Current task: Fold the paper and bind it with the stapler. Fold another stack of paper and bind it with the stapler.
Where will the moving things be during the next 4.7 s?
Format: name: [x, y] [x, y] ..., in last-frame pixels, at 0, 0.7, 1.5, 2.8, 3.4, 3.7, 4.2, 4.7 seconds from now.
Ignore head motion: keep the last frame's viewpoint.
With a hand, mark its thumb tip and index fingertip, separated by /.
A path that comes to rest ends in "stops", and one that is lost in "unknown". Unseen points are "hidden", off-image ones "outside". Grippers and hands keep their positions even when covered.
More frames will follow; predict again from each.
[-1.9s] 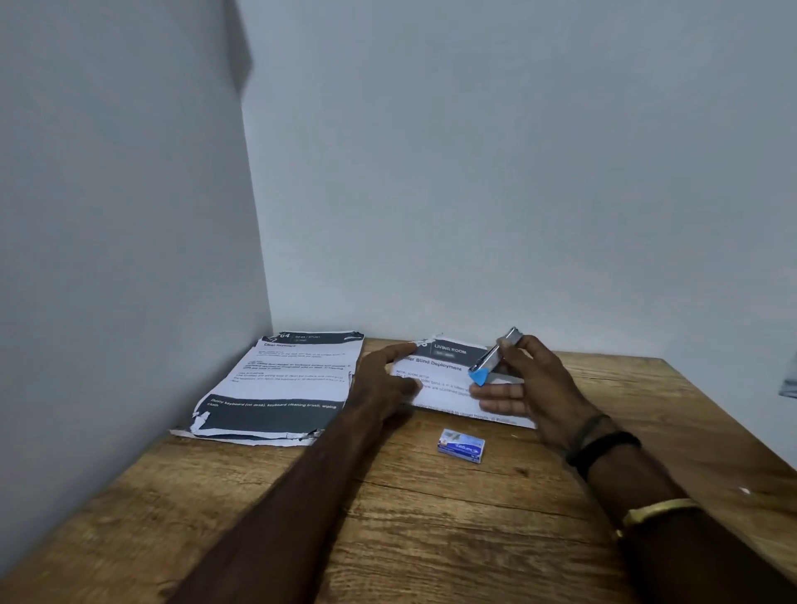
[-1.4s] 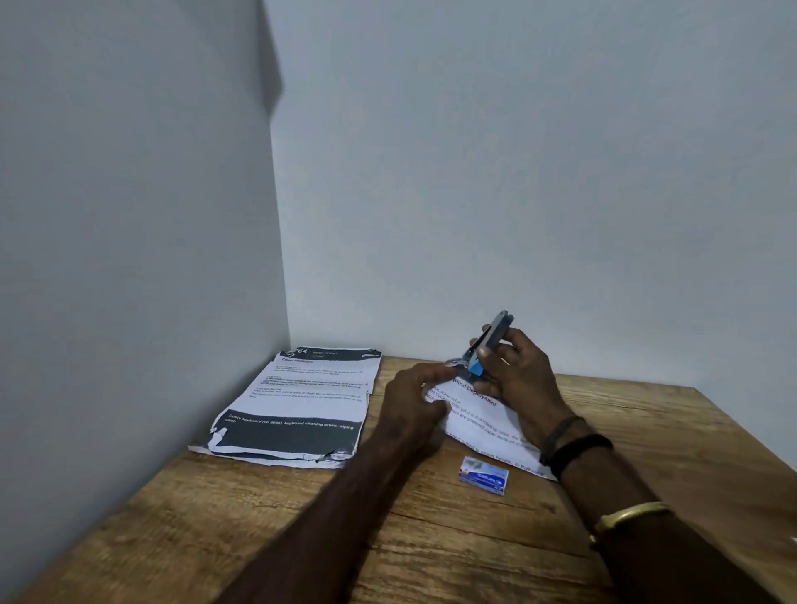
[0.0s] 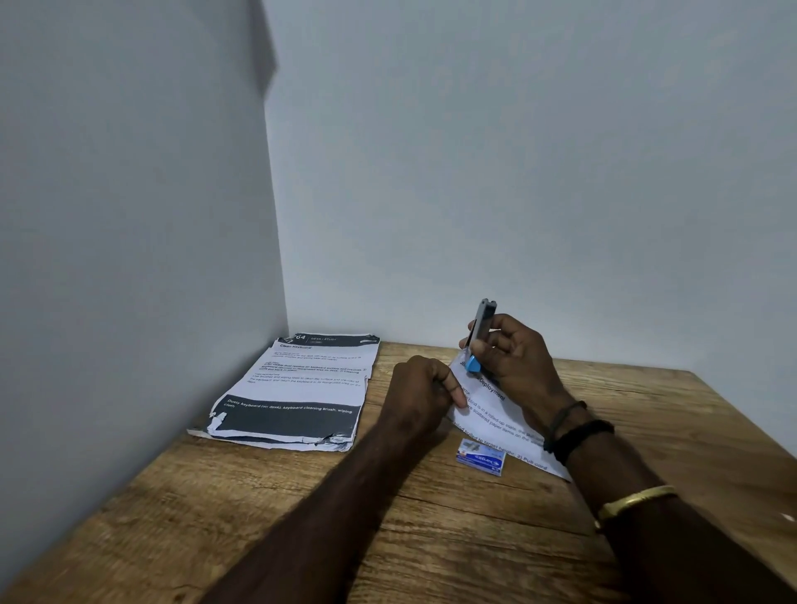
silver and blue stapler: [479, 335] [477, 368] [475, 424] stops
printed paper stack with dark header: [501, 418] [429, 346] [439, 353] [598, 381] [631, 384] stops
left hand: [449, 395]/[459, 406] [411, 371]/[412, 344] [435, 370]/[430, 348] [610, 399]/[600, 388] [588, 349]/[596, 350] [517, 339]/[528, 342] [393, 353]/[399, 355] [330, 384]/[333, 372]
right hand: [475, 344]/[472, 330] [469, 374]/[470, 356] [494, 355]/[493, 351] [653, 397]/[656, 387] [609, 349]/[598, 334] [538, 342]/[529, 333] [407, 354]/[401, 350] [347, 386]/[362, 374]

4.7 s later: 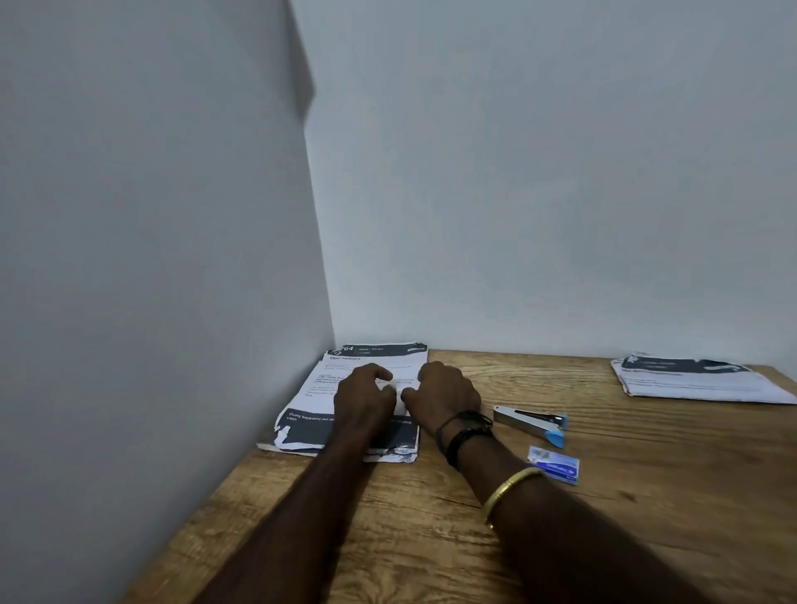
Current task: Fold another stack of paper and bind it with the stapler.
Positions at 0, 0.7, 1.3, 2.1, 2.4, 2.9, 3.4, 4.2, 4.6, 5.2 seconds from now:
silver and blue stapler: [533, 425] [533, 425] [533, 425] [533, 425] [533, 425] [533, 425] [533, 425] [535, 395] [548, 343] [535, 326]
printed paper stack numbered 64: [355, 396] [352, 388] [389, 344] [518, 383] [526, 413] [528, 360] [512, 366] [502, 383] [513, 403] [525, 410]
left hand: [389, 387]/[391, 376] [372, 382]/[377, 361] [349, 336]/[350, 326] [466, 370]/[473, 354] [468, 386]/[472, 370] [462, 321]/[463, 329] [472, 388]/[472, 356] [477, 399]/[465, 364] [497, 395]/[494, 371] [503, 397]/[503, 377]
right hand: [407, 389]/[419, 377] [399, 383]/[395, 363] [432, 358]/[437, 336] [583, 391]/[577, 360] [591, 389]/[589, 377] [615, 332]/[609, 328] [576, 379]/[578, 386] [551, 396]/[560, 419] [550, 353]/[544, 354] [535, 339]/[528, 334]

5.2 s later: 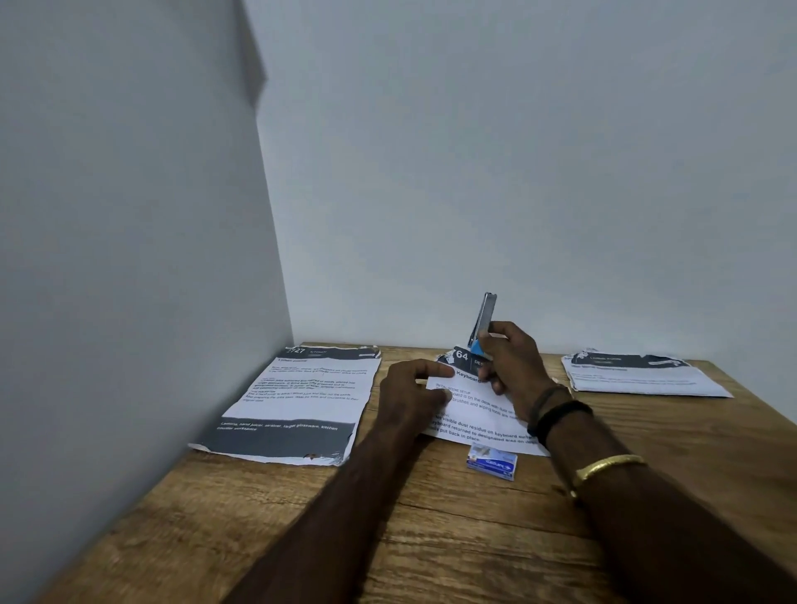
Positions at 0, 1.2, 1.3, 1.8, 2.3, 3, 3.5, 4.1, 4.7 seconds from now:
silver and blue stapler: [482, 324] [503, 314] [492, 327] [471, 424] stops
printed paper stack numbered 64: [477, 406] [481, 393] [474, 385] [441, 360] [448, 364] [583, 342] [597, 368] [589, 370] [638, 374]
left hand: [450, 395]/[451, 374] [437, 382]/[440, 364] [434, 378]/[428, 356] [427, 370]/[395, 342] [442, 371]/[410, 347] [579, 371]/[550, 344] [585, 390]/[575, 370] [584, 369]/[579, 353] [462, 337]/[466, 340]
right hand: [484, 336]/[477, 332] [497, 322]/[497, 324] [490, 334]/[494, 338] [481, 428]/[483, 421] [502, 371]/[504, 370] [651, 373]/[651, 358] [676, 385]/[677, 380] [658, 374]/[653, 362] [475, 335]/[475, 327]

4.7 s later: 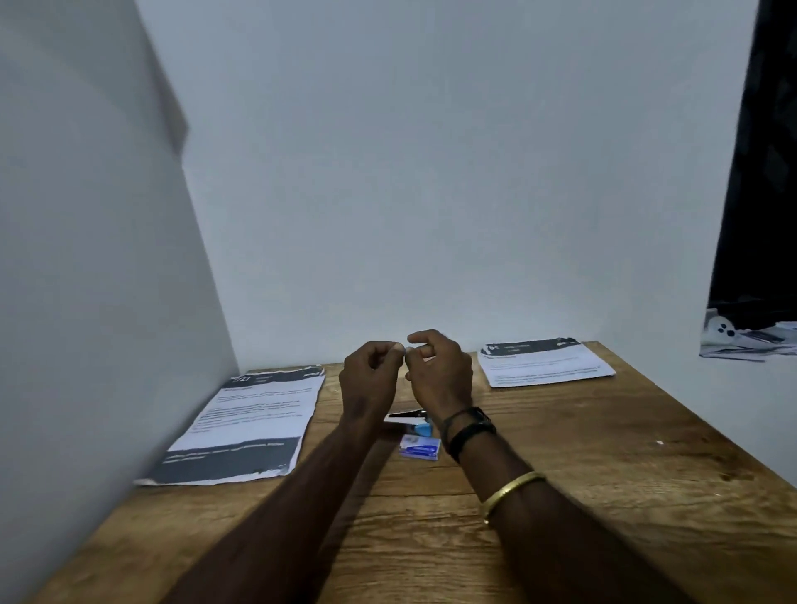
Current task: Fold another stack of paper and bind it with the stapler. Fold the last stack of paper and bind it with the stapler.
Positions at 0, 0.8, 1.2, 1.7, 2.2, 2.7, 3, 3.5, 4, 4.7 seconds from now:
printed paper stack numbered 727: [247, 423] [247, 423] [243, 431] [292, 418] [366, 397] [431, 388] [429, 395] [426, 407] [426, 418] [430, 419]
left hand: [397, 350]/[401, 352] [266, 393]/[273, 392] [264, 391]/[272, 394] [300, 379]/[304, 374] [341, 369]/[343, 359] [373, 374]/[378, 362] [377, 379]/[376, 371] [388, 382]/[381, 371] [388, 371]/[383, 370] [421, 365]/[418, 365]
right hand: [407, 347]/[407, 340] [286, 414]/[314, 400] [302, 402]/[300, 384] [345, 387]/[335, 373] [420, 374]/[408, 354] [487, 369]/[477, 351] [475, 374]/[474, 361] [475, 385]/[467, 360] [463, 372]/[457, 370] [457, 355]/[449, 355]

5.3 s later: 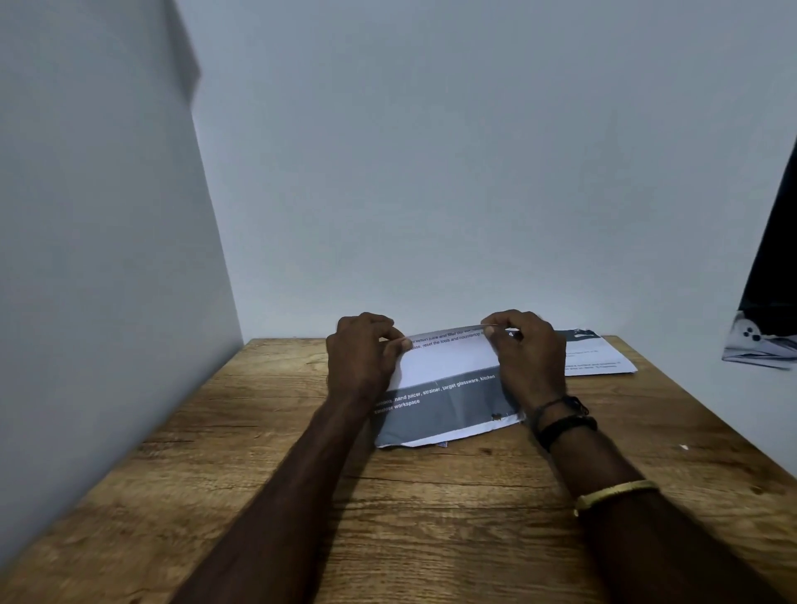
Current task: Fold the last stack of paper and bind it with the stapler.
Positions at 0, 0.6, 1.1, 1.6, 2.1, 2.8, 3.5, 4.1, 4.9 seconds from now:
silver and blue stapler: [413, 405] [413, 405] [413, 405] [413, 405] [415, 407] [436, 365] [426, 323] [407, 322] [416, 321]
printed paper stack numbered 727: [446, 382] [438, 339] [422, 334] [413, 352] [413, 363] [408, 371] [413, 384] [416, 391] [418, 395]
left hand: [407, 340]/[403, 343] [376, 299]/[377, 305] [375, 354]/[373, 326] [372, 370]/[370, 334] [379, 380]/[376, 342] [388, 381]/[388, 349] [373, 380]/[375, 349] [372, 381]/[382, 348] [376, 378]/[385, 348]
right hand: [492, 328]/[486, 325] [508, 303]/[501, 300] [482, 335]/[481, 344] [432, 390]/[433, 383] [424, 409]/[422, 400] [449, 360]/[442, 362] [422, 334]/[420, 329] [408, 334]/[404, 333] [416, 331]/[412, 334]

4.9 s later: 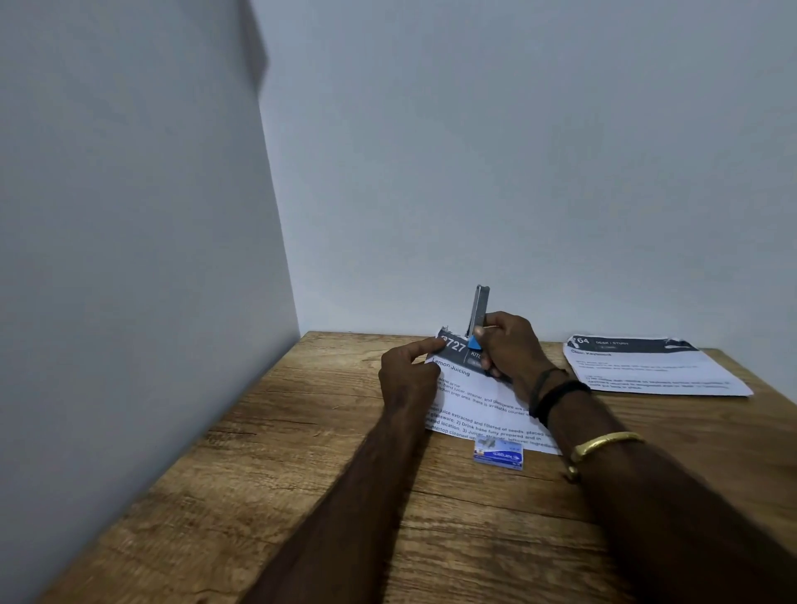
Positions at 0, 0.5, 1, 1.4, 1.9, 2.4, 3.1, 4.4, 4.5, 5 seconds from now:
silver and blue stapler: [478, 316] [479, 310] [492, 414] [515, 412] stops
printed paper stack numbered 727: [479, 399] [462, 366] [465, 359] [479, 355] [521, 348] [634, 325] [687, 345] [726, 364] stops
left hand: [433, 376]/[443, 344] [424, 358]/[415, 326] [420, 354]/[400, 328] [424, 351]/[399, 331] [460, 352]/[435, 334] [549, 359]/[521, 332] [603, 365]/[586, 338] [564, 342]/[562, 332] [549, 350]/[548, 339] [506, 395]/[516, 392]
right hand: [477, 327]/[473, 330] [476, 322]/[476, 318] [507, 422]/[495, 408] [499, 387]/[512, 363] [549, 362]/[585, 322] [636, 347]/[621, 335] [692, 361]/[690, 355] [593, 330]/[585, 331] [570, 336]/[565, 336] [529, 408]/[516, 397]

